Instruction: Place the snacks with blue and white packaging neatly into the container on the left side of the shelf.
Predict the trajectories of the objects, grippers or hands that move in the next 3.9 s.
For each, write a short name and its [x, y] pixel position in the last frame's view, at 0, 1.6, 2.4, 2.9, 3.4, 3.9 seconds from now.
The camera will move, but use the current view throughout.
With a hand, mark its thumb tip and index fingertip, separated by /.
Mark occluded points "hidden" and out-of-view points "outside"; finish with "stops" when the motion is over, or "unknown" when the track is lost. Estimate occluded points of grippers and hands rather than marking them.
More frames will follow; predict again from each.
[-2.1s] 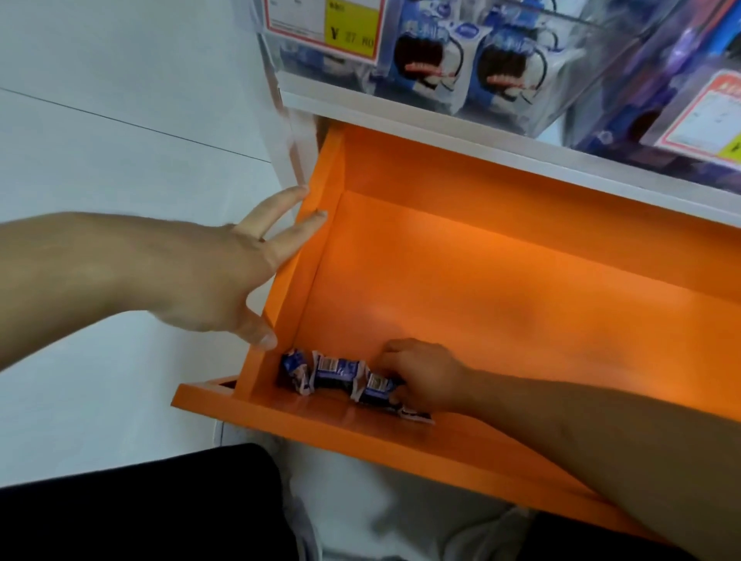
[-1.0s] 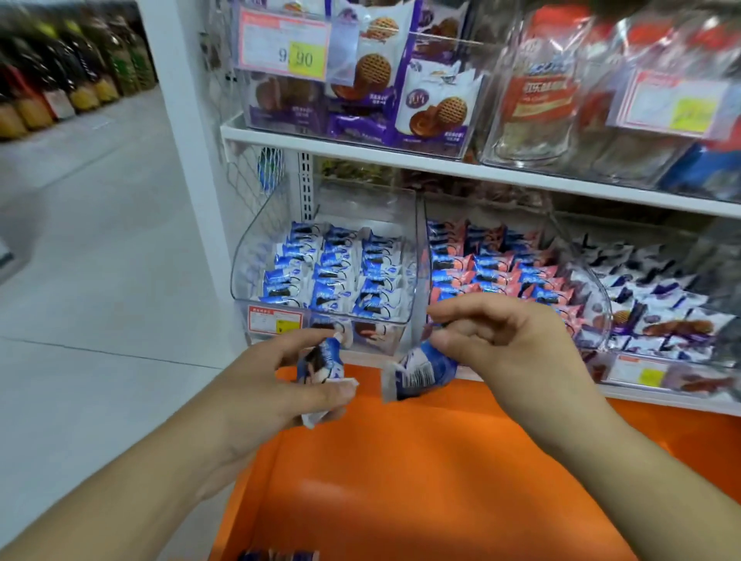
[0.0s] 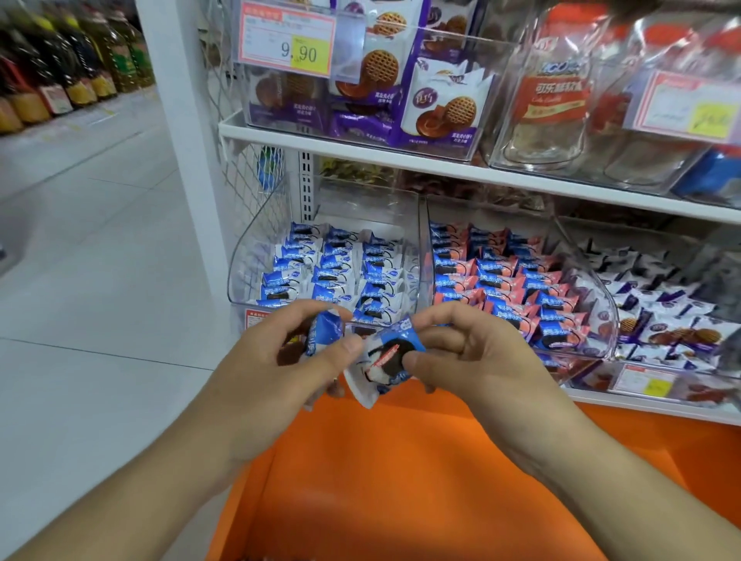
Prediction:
blue and white snack packet: [386, 361] [372, 322] hidden hidden hidden hidden
blue and white snack packet: [323, 347] [266, 354] [283, 306] [305, 227] [304, 218] [304, 218]
left hand: [362, 346]/[356, 318] [283, 343]/[291, 331] [292, 316]/[281, 277] [255, 326]/[266, 271] [240, 368]/[253, 313] [255, 350]/[279, 298]
right hand: [407, 364]/[409, 335] [381, 319]/[359, 319] [300, 301]/[311, 284] [311, 232]/[309, 213] [310, 216]/[309, 200] [303, 226]/[295, 197]

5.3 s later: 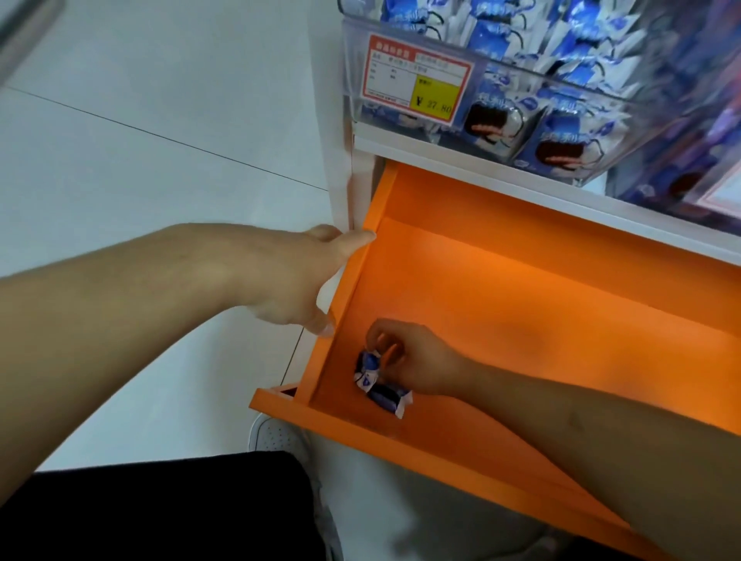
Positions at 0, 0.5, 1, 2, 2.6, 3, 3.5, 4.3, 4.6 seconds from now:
blue and white snack packet: [389, 398] [516, 321] outside outside outside outside outside outside outside
blue and white snack packet: [367, 369] [547, 246] hidden hidden outside outside outside hidden hidden
left hand: [343, 322]/[365, 246] [529, 244]/[515, 233] outside outside outside outside outside outside outside
right hand: [387, 376]/[375, 351] [517, 283]/[533, 207] outside unknown

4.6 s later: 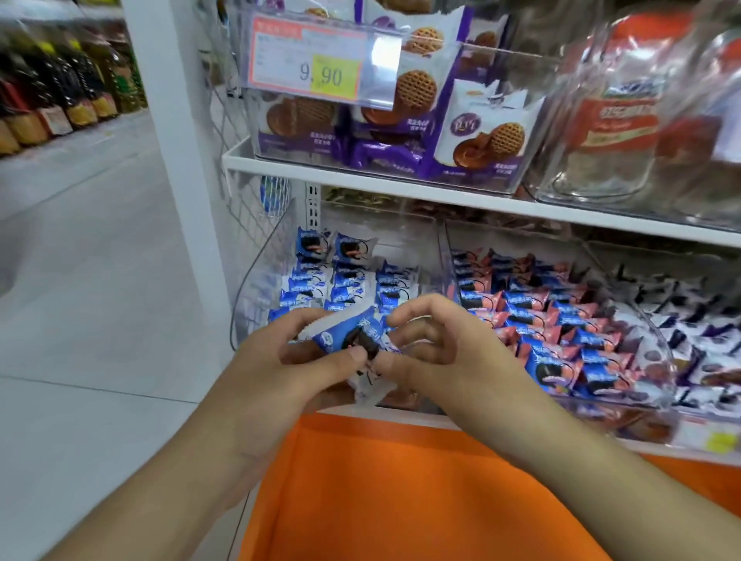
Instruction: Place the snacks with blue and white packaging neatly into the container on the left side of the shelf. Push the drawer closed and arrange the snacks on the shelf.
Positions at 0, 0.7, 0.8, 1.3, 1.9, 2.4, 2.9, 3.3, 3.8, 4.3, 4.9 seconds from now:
orange drawer: [463, 503] [463, 503] [463, 503] [463, 503] [463, 503] [463, 503] [463, 503] [463, 503] [463, 503] [463, 503] [574, 556]
blue and white snack packet: [357, 341] [396, 270] [402, 252] stops
left hand: [366, 360]/[358, 323] [400, 278]/[388, 257] [407, 264]/[398, 241] [399, 255]/[394, 243] [366, 349]/[364, 334] [358, 365]/[375, 344] [399, 369]/[407, 346] [398, 367]/[407, 347] [351, 345]/[366, 304] outside/[460, 546] outside
right hand: [376, 364]/[390, 332] [451, 333]/[447, 290] [449, 337]/[445, 289] [451, 336]/[443, 287] [456, 334]/[443, 291] [457, 335]/[444, 290] [450, 336]/[444, 291] [448, 337]/[444, 290] [447, 336]/[445, 291] [509, 509]/[486, 456] outside

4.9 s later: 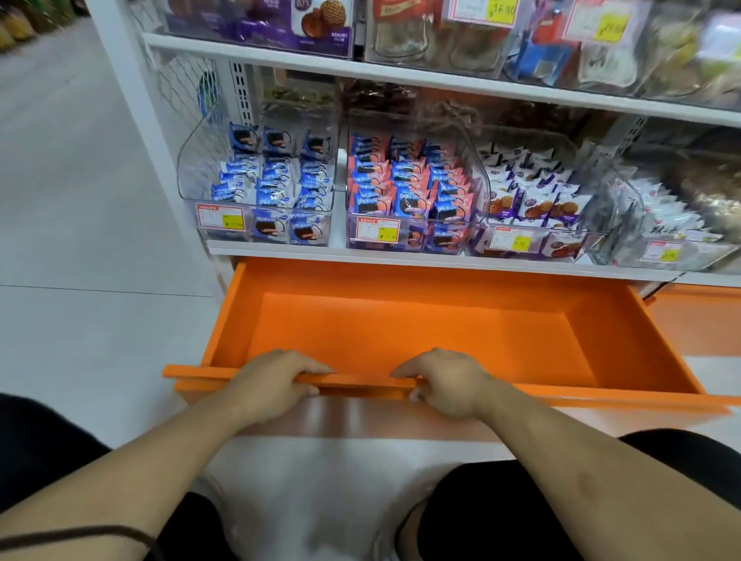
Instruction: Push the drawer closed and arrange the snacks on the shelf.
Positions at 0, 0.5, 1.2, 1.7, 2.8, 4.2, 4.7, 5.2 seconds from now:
orange drawer: [440, 335] [433, 303] [426, 299] [420, 297] [414, 357] stops
left hand: [320, 387]/[341, 365] [329, 308]/[334, 282] [341, 319]/[329, 274] [340, 309]/[329, 265] [370, 206]/[375, 194] [444, 192]/[447, 182] [523, 189]/[530, 177] [533, 200]/[532, 183]
right hand: [418, 387]/[393, 375] [412, 308]/[406, 286] [418, 315]/[433, 282] [415, 309]/[430, 273] [411, 212]/[405, 205] [525, 191]/[527, 168] [544, 210]/[541, 193] [555, 212]/[565, 187]

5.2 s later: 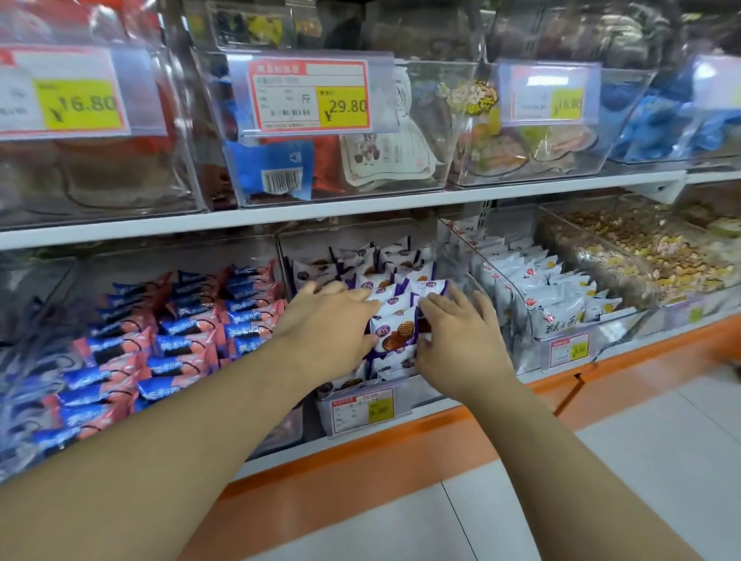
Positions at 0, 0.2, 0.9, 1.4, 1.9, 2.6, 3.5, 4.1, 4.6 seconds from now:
left hand: [383, 332]/[380, 301] [381, 331]/[385, 296] outside outside outside [13, 433]/[41, 366] [52, 360]/[45, 303] [29, 363]/[40, 306] outside/[12, 375]
right hand: [420, 336]/[424, 294] [418, 331]/[418, 287] [97, 421]/[95, 351] outside outside outside outside outside outside

